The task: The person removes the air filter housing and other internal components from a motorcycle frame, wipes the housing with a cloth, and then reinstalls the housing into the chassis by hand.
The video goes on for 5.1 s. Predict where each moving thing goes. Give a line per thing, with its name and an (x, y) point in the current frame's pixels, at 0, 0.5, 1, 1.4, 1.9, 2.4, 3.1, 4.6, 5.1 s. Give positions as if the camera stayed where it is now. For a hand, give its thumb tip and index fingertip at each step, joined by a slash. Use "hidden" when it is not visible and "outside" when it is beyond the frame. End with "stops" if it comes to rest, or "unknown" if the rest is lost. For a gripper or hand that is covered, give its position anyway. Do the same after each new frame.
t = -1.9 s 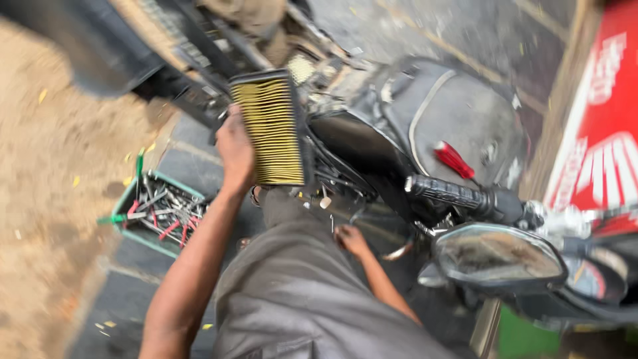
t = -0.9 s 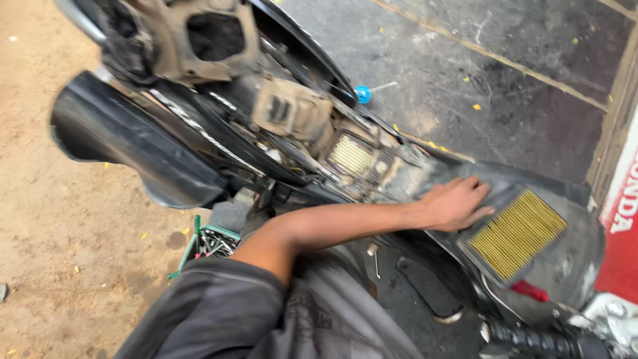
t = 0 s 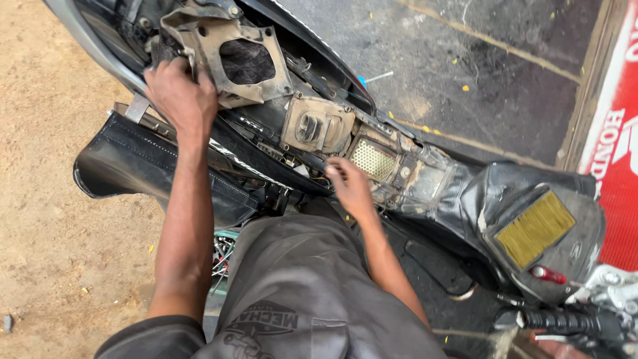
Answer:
dusty open-frame bracket: (234, 58) outside (221, 53) (200, 54) stops
dusty air filter housing cover: (318, 127) (318, 127) (318, 127) (318, 127) (318, 127) (318, 127) (281, 125) hidden hidden
dark grey cloth: (245, 62) (225, 81) (316, 198) (370, 199) (376, 240) (364, 261) (294, 266) hidden hidden
left hand: (200, 66)/(189, 66) (101, 30)/(106, 52) (180, 56)/(173, 57) (201, 110)/(159, 75) (240, 188)/(243, 185) (191, 241)/(186, 239) (272, 126)/(238, 115) (329, 174)/(314, 144) unknown
right hand: (328, 169)/(327, 160) (231, 132)/(232, 86) (321, 208)/(334, 205) (386, 203)/(383, 204) (370, 220)/(373, 218) (350, 239)/(355, 234) (288, 252)/(279, 240) (338, 154)/(341, 150) (426, 209)/(431, 202)

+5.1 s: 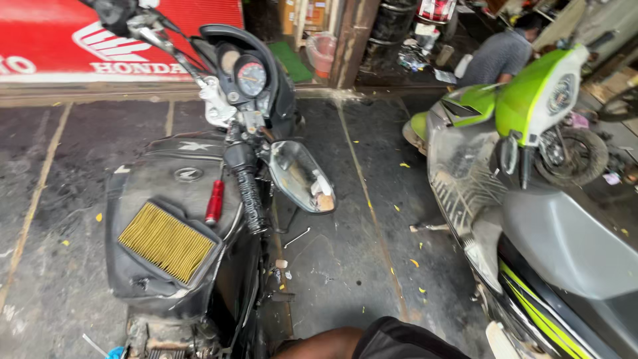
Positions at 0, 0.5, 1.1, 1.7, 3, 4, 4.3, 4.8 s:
right hand: (184, 309)/(178, 302) outside outside outside outside outside outside outside

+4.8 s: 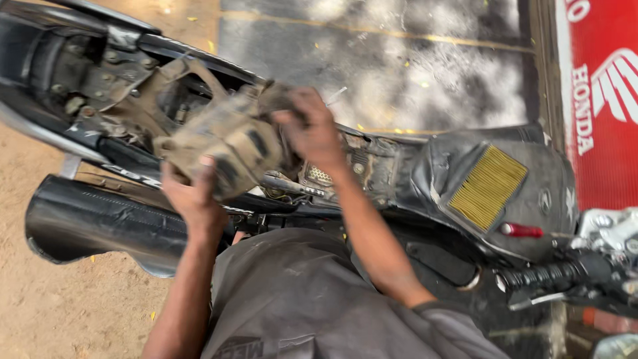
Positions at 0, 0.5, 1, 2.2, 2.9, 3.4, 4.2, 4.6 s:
dusty air filter housing cover: (224, 145) (238, 127) (270, 154) (277, 170) (289, 168) (285, 136) (290, 144) (278, 127)
dark grey cloth: (282, 115) (302, 141) (324, 160) (302, 134) (311, 129) (341, 143) (316, 183) (342, 169)
left hand: (208, 160)/(191, 143) (232, 153)/(202, 133) (263, 163)/(237, 145) (243, 150)/(280, 145) (264, 143)/(290, 149) (255, 129)/(281, 130) (245, 135)/(270, 133) (248, 118)/(267, 120)
right hand: (282, 116)/(287, 100) (297, 146)/(301, 137) (322, 125)/(323, 122) (291, 151)/(290, 145) (293, 171)/(295, 166) (283, 138)/(282, 130) (329, 170)/(322, 162) (302, 184)/(298, 157)

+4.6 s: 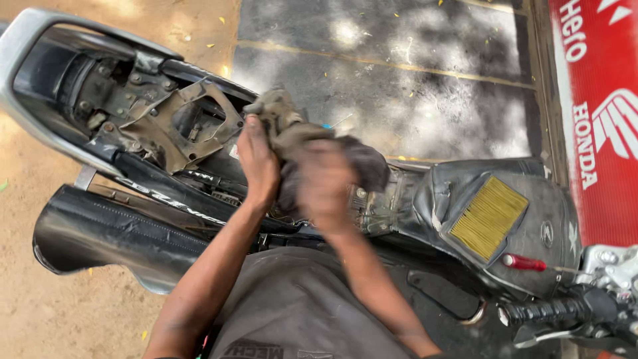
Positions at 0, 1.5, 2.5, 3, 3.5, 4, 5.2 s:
dusty open-frame bracket: (187, 124) (187, 124) (178, 120) (270, 111) (288, 143) (258, 147) (280, 192)
dusty air filter housing cover: (281, 125) (166, 146) (61, 181) (167, 135) (191, 147) (168, 127) (168, 127)
dark grey cloth: (344, 168) (437, 121) (272, 156) (292, 171) (302, 204) (317, 169) (236, 207)
left hand: (251, 115)/(270, 118) (110, 185)/(141, 160) (1, 251)/(11, 196) (114, 157)/(133, 141) (151, 178)/(161, 177) (246, 169)/(201, 148) (251, 210)/(252, 194)
right hand: (304, 181)/(301, 154) (389, 136)/(391, 135) (210, 170)/(209, 159) (308, 146)/(313, 138) (314, 177)/(320, 169) (295, 194)/(288, 186) (225, 224)/(254, 182)

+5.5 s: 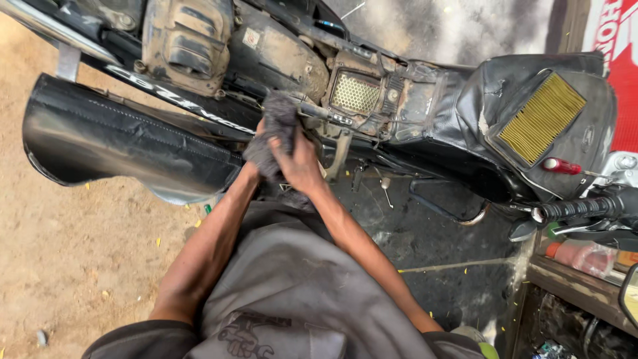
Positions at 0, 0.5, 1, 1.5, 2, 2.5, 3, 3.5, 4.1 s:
dusty open-frame bracket: (321, 145) (336, 136) (325, 112) (281, 111) (297, 107) (273, 103) (287, 80) (291, 52) (298, 67)
dark grey cloth: (274, 140) (273, 129) (313, 135) (384, 146) (299, 132) (373, 129) (299, 105) (290, 110) (289, 77)
left hand: (293, 134)/(289, 112) (285, 96)/(293, 97) (277, 85)/(290, 71) (208, 77)/(229, 54) (276, 104)/(275, 87) (213, 91)/(222, 52) (217, 101)/(233, 45) (189, 67)/(216, 27) (258, 59)/(275, 47)
right hand: (274, 139)/(286, 118) (270, 157)/(295, 144) (339, 163)/(343, 153) (394, 129)/(415, 113) (313, 100)/(334, 101) (392, 112)/(390, 113) (282, 136)/(294, 145) (288, 133)/(302, 130) (282, 91)/(285, 83)

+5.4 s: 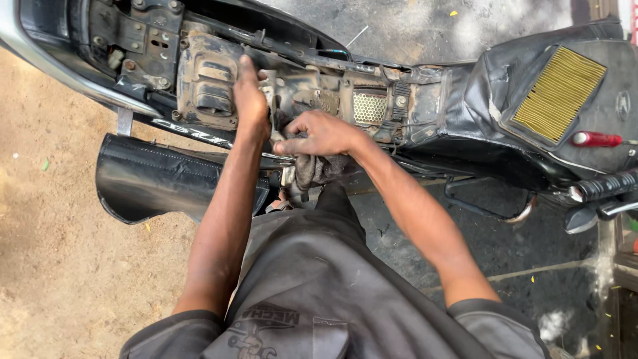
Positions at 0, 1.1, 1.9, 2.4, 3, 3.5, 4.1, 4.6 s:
dusty open-frame bracket: (275, 115) (270, 134) (164, 224) (95, 237) (109, 228) (185, 172) (146, 181) (147, 193)
dark grey cloth: (321, 168) (350, 103) (156, 202) (60, 278) (220, 238) (227, 228) (226, 187) (229, 143)
left hand: (241, 58)/(262, 63) (250, 105)/(247, 124) (111, 243)/(146, 248) (82, 270)/(117, 263) (56, 307)/(63, 272) (147, 230)/(150, 224) (222, 223)/(203, 199) (181, 220)/(177, 195)
right hand: (282, 150)/(306, 153) (362, 82)/(378, 57) (203, 209)/(180, 210) (128, 265)/(89, 272) (203, 186)/(198, 213) (198, 185)/(199, 185) (165, 259)/(151, 215) (236, 107)/(239, 87)

